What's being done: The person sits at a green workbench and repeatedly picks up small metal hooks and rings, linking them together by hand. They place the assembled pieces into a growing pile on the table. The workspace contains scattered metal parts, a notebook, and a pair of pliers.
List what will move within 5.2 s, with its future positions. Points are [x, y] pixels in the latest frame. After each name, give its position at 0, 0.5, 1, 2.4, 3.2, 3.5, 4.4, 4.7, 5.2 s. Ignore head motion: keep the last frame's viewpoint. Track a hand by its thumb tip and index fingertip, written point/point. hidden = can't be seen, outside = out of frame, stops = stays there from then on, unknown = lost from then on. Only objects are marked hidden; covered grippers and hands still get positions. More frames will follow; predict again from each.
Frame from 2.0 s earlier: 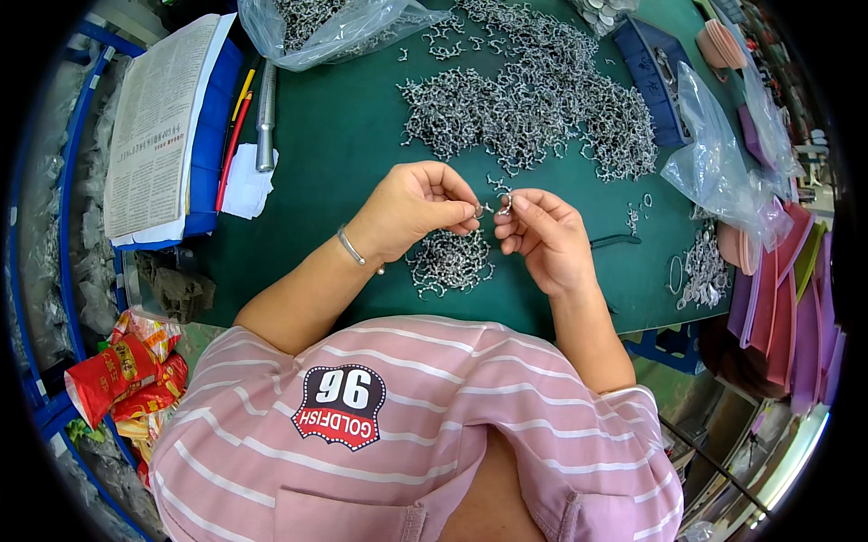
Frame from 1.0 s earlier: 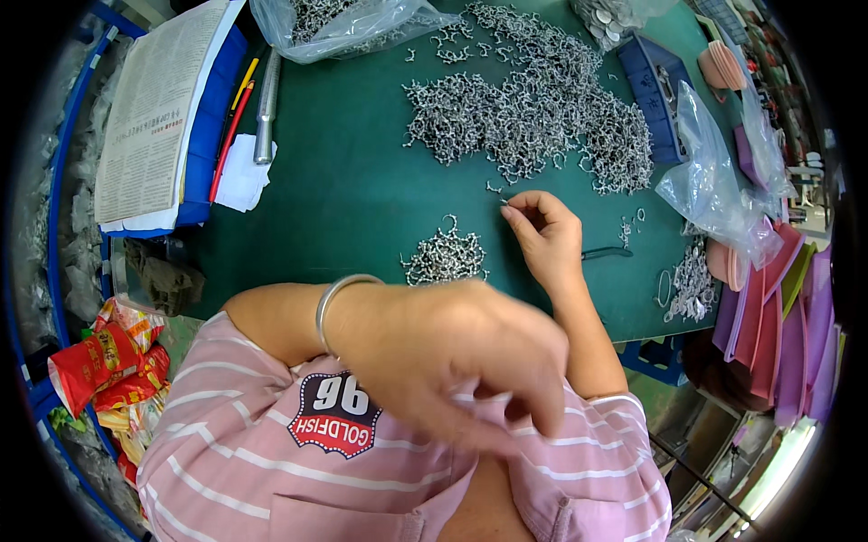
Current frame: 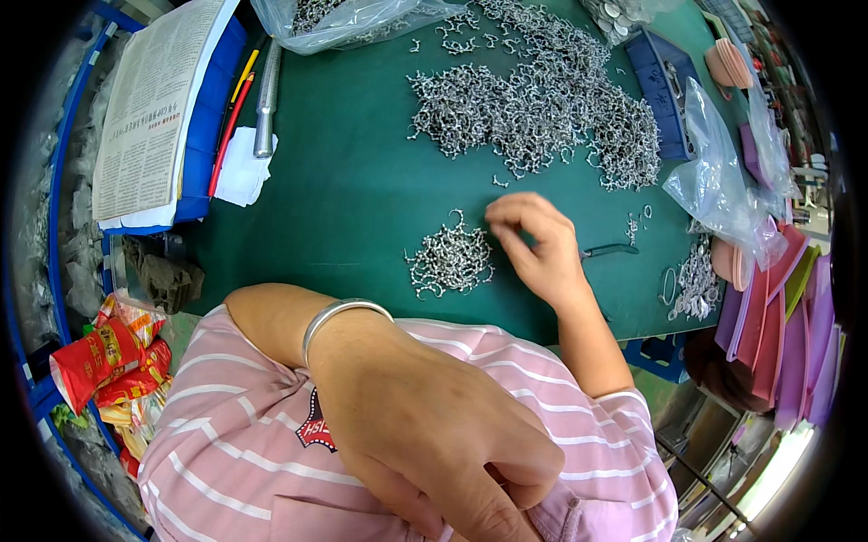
small curved metal hook: hidden hidden hidden [512, 198] [494, 217] [491, 221] [495, 210] [482, 223] hidden
left hand: [472, 531]/outside [461, 528]/outside [508, 292]/[519, 272] [450, 180]/[450, 173] [473, 225]/[478, 198] [477, 230]/[480, 211] [474, 221]/[475, 208] [472, 222]/[474, 210] [465, 233]/[472, 228]
right hand: [502, 224]/[498, 215] [522, 197]/[522, 194] [520, 199]/[527, 188] [530, 202]/[528, 188] [502, 219]/[502, 196] [493, 224]/[506, 194] [512, 211]/[501, 199] [490, 234]/[490, 222] [533, 192]/[536, 181]

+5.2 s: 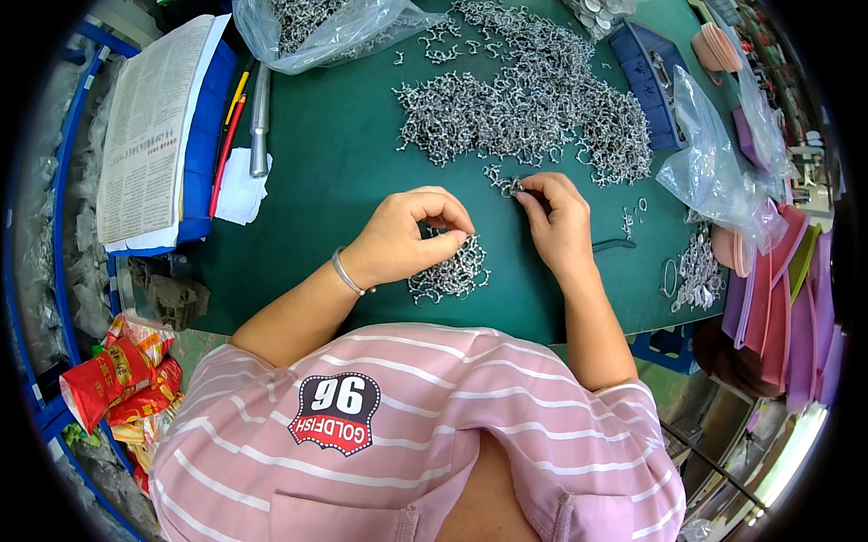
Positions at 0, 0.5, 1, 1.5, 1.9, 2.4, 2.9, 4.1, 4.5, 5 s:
small curved metal hook: [515, 188] [514, 198] [512, 195] [530, 184] [472, 228] [449, 212] [472, 227] [463, 204] [466, 207] [466, 212]
small curved metal hook: hidden hidden hidden hidden hidden [514, 195] [479, 226] [485, 223] [485, 219] [474, 214]
left hand: [458, 239]/[465, 234] [459, 230]/[465, 220] [462, 229]/[467, 204] [462, 227]/[466, 205] [463, 230]/[467, 214] [449, 198]/[452, 191] [463, 231]/[467, 214] [448, 195]/[452, 188] [449, 197]/[453, 189] [452, 204]/[453, 194]
right hand: [525, 193]/[526, 182] [522, 199]/[520, 188] [526, 203]/[522, 190] [535, 189]/[535, 180] [486, 226]/[483, 209] [513, 201]/[508, 185] [481, 233]/[484, 213] [497, 225]/[492, 213] [498, 223]/[491, 210] [479, 232]/[477, 225]

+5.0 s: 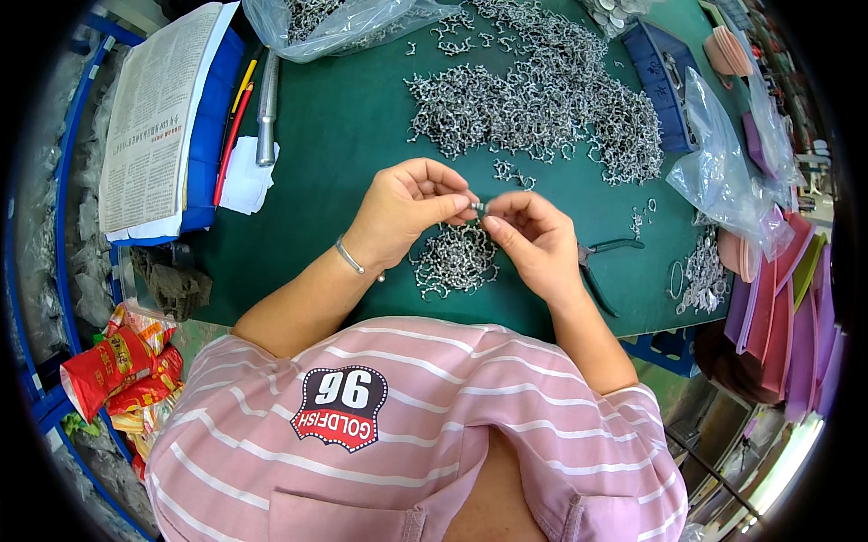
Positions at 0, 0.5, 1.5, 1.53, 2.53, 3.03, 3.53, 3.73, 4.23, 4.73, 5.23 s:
small curved metal hook: hidden [527, 183] [529, 185] [525, 188] [489, 217] [500, 216] [497, 233] hidden hidden hidden hidden
small curved metal hook: hidden hidden hidden hidden hidden hidden hidden hidden [484, 221] [482, 210] [479, 200]
small curved metal hook: hidden hidden hidden hidden [523, 182] [523, 182] [523, 182] [523, 182] [523, 182] [510, 189] [494, 204]
left hand: [462, 197]/[463, 187] [464, 220]/[473, 212] [466, 193]/[469, 197] [466, 194]/[469, 197] [473, 206]/[473, 205] [459, 181]/[466, 194] [450, 174]/[458, 187] [448, 172]/[456, 185] [475, 221]/[478, 207] [472, 208]/[472, 200] [470, 204]/[469, 195]
right hand: [489, 227]/[487, 219] [529, 208]/[534, 194] [530, 193]/[528, 182] [527, 195]/[525, 183] [488, 229]/[502, 194] [507, 217]/[496, 200] [496, 236]/[488, 216] [509, 233]/[500, 216] [493, 227]/[494, 220] [513, 195]/[520, 185] [508, 212]/[499, 200]

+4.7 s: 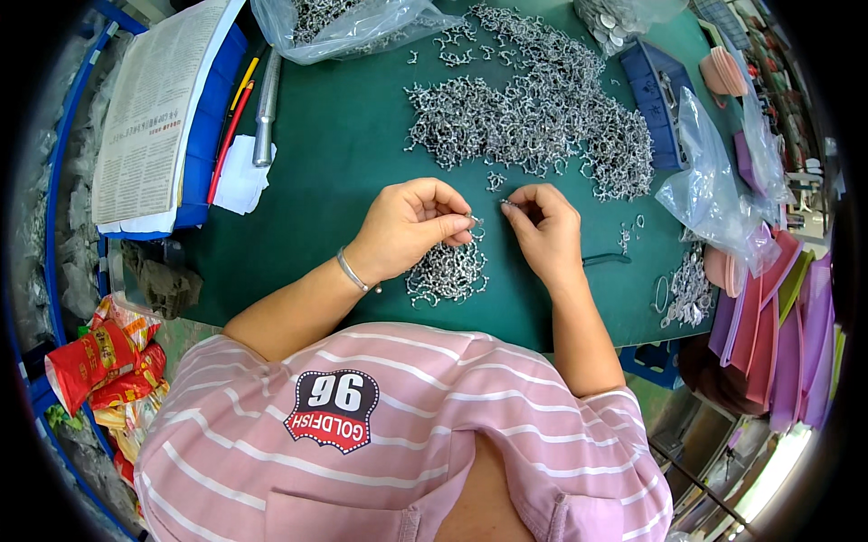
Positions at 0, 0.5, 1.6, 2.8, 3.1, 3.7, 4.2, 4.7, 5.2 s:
small curved metal hook: [505, 202] [490, 216] hidden hidden hidden hidden hidden hidden hidden
small curved metal hook: hidden hidden hidden [474, 195] [479, 199] [481, 212] [480, 220] [476, 224] [454, 223]
left hand: [466, 219]/[466, 211] [465, 214]/[464, 206] [468, 238]/[474, 221] [463, 201]/[461, 193] [471, 203]/[467, 195] [467, 218]/[467, 208] [468, 225]/[469, 215] [459, 217]/[467, 208] [439, 217]/[451, 219]
right hand: [506, 208]/[513, 197] [501, 224]/[492, 212] [473, 231]/[469, 235] [482, 202]/[480, 191] [490, 202]/[485, 189] [479, 225]/[481, 195] [479, 227]/[481, 201] [498, 227]/[500, 213] [496, 182]/[497, 177]

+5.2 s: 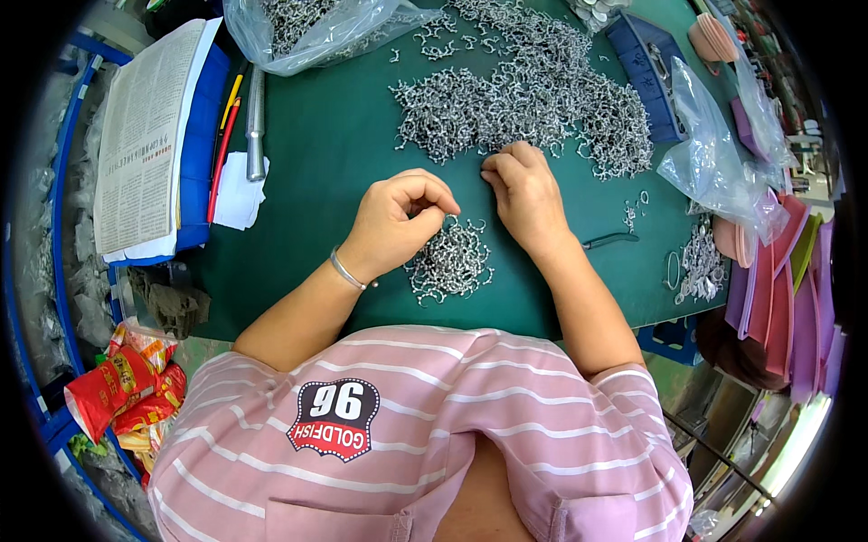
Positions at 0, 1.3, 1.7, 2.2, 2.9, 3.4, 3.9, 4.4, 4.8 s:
small curved metal hook: hidden hidden hidden hidden [530, 182] [475, 221] stops
small curved metal hook: hidden hidden hidden hidden hidden [537, 191] [527, 196] [524, 208] [513, 212]
right hand: [492, 171]/[493, 166] [623, 201]/[623, 193] [534, 193]/[517, 173] [532, 204]/[538, 198] [537, 194]/[540, 184] [490, 229]/[484, 217] [533, 199]/[536, 189] [526, 212]/[532, 206] [524, 215]/[531, 210]

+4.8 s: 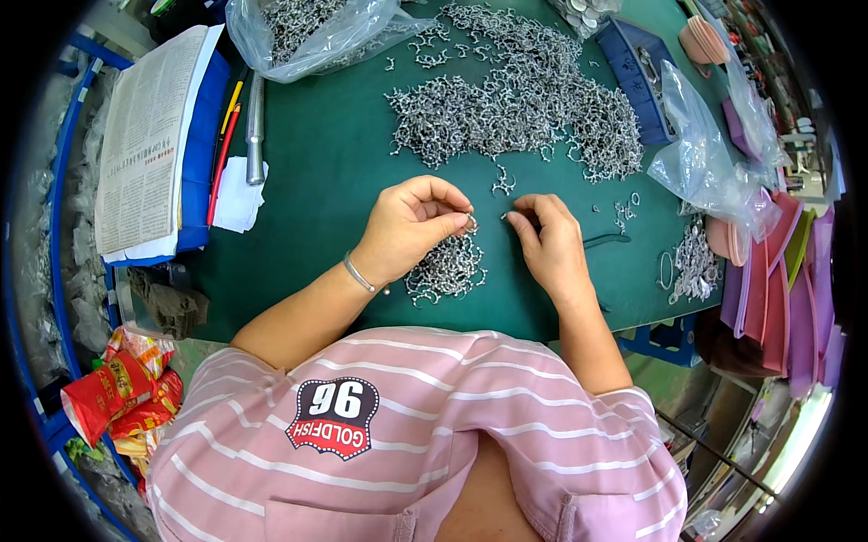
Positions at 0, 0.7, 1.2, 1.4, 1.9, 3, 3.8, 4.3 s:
small curved metal hook: [472, 222] [480, 223] [477, 218] [476, 212] [471, 204] hidden hidden hidden
small curved metal hook: [505, 215] [484, 227] [485, 218] hidden hidden hidden hidden hidden
small curved metal hook: hidden hidden hidden hidden [504, 212] [483, 219] hidden hidden
small curved metal hook: hidden hidden hidden hidden hidden [489, 198] [489, 198] [471, 211]
right hand: [516, 219]/[522, 213] [490, 220]/[492, 209] [498, 212]/[490, 202] [504, 198]/[501, 185] [509, 209]/[511, 196] [519, 200]/[509, 188] [513, 204]/[514, 198] [484, 213]/[484, 205]

